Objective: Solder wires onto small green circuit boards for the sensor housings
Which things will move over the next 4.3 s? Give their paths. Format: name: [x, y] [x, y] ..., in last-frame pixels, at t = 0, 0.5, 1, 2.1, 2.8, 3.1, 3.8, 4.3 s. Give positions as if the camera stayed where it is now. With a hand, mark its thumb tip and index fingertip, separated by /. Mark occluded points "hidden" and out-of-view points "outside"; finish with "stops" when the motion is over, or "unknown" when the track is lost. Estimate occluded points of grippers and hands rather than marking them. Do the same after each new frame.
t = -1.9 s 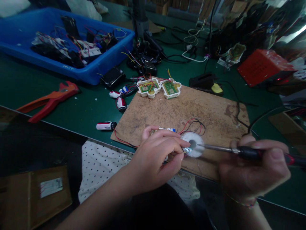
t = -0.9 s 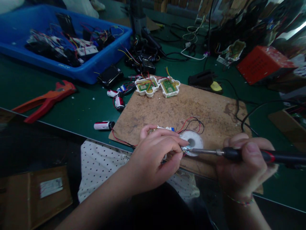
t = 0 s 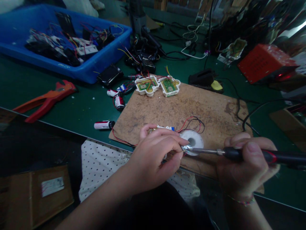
black and red soldering iron: [241, 155] [242, 155] [242, 155] [241, 156] [248, 156] [257, 140] [224, 136] [223, 136]
right hand: [248, 146]/[243, 155] [248, 147]/[244, 155] [247, 147]/[242, 155] [246, 146]/[244, 155] [258, 147]/[250, 154] [259, 142]/[254, 136] [189, 149]/[220, 123] [189, 149]/[218, 122]

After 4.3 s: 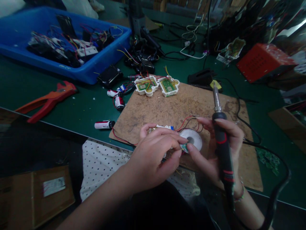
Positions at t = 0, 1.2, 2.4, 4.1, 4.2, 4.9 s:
black and red soldering iron: [221, 134] [218, 135] [218, 137] hidden [260, 161] [238, 156]
left hand: [178, 150]/[178, 155] [177, 152]/[180, 156] [173, 146]/[175, 150] [178, 150]/[179, 154] stops
right hand: [188, 148]/[216, 121] [186, 150]/[213, 124] [187, 149]/[210, 125] unknown

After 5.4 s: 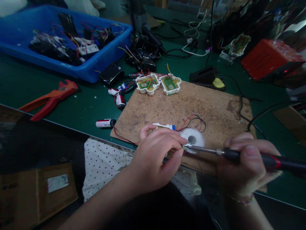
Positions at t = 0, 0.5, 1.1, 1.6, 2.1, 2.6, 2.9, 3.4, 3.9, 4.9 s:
black and red soldering iron: [240, 157] [241, 157] [248, 159] [234, 148] [222, 137] [220, 137] [220, 138] [220, 139] [219, 138] [234, 153]
left hand: [178, 149]/[181, 153] [179, 149]/[181, 153] [179, 149]/[181, 153] [179, 148]/[181, 154] [179, 149]/[181, 154] [170, 153]/[175, 153] [177, 151]/[181, 151] [180, 151]/[183, 154] [182, 147]/[184, 150] [179, 149]/[180, 155]
right hand: [240, 148]/[235, 154] [242, 149]/[235, 154] [255, 154]/[248, 157] unknown

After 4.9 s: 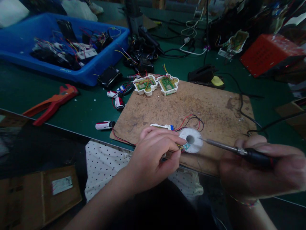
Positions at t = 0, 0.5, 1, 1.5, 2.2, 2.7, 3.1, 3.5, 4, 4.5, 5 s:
black and red soldering iron: [231, 151] [240, 160] [238, 160] [238, 161] [237, 160] [238, 160] [238, 160] [240, 160] [237, 160] [241, 160] [237, 159]

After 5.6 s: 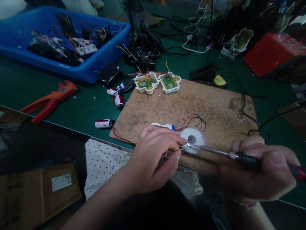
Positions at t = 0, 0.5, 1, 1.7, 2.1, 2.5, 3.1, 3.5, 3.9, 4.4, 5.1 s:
black and red soldering iron: [252, 161] [257, 160] [266, 157] [268, 155] [261, 160] [255, 156] [243, 150] stops
thin strand of solder wire: hidden hidden [201, 165] [201, 165] [214, 191] [218, 191] [213, 192] [212, 191] stops
left hand: [176, 152]/[180, 155] [176, 153]/[182, 155] [164, 188]/[168, 187] [178, 169]/[182, 170] [161, 184]/[175, 178] [175, 170]/[177, 172] [182, 171]/[186, 178] [182, 166]/[183, 171] [183, 165]/[183, 169] stops
right hand: [269, 160]/[248, 158] [276, 157]/[255, 159] [287, 153]/[267, 157] [294, 156]/[271, 159] [284, 157]/[263, 160] [267, 149]/[250, 155] [250, 139]/[242, 148] [249, 140]/[242, 149] stops

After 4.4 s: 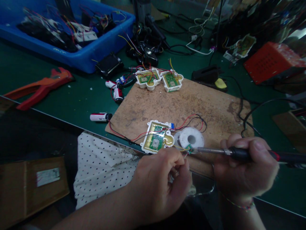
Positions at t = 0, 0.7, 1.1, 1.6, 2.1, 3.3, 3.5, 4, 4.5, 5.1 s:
black and red soldering iron: [244, 153] [244, 153] [244, 153] [246, 154] [258, 154] [257, 154] [259, 154] [264, 154] outside [289, 133]
thin strand of solder wire: [209, 192] [208, 191] [208, 191] [208, 191] [207, 169] [207, 169] [207, 169] [207, 169] hidden hidden
left hand: [181, 166]/[182, 169] [182, 165]/[182, 169] [181, 165]/[182, 168] [182, 166]/[183, 174] [166, 169]/[170, 168] [183, 152]/[186, 158] stops
right hand: [250, 143]/[242, 152] [251, 144]/[241, 153] [251, 144]/[241, 152] [254, 145]/[244, 153] [272, 145]/[256, 154] [271, 145]/[256, 152] [273, 146]/[258, 152] [292, 149]/[260, 157] outside outside/[286, 131]

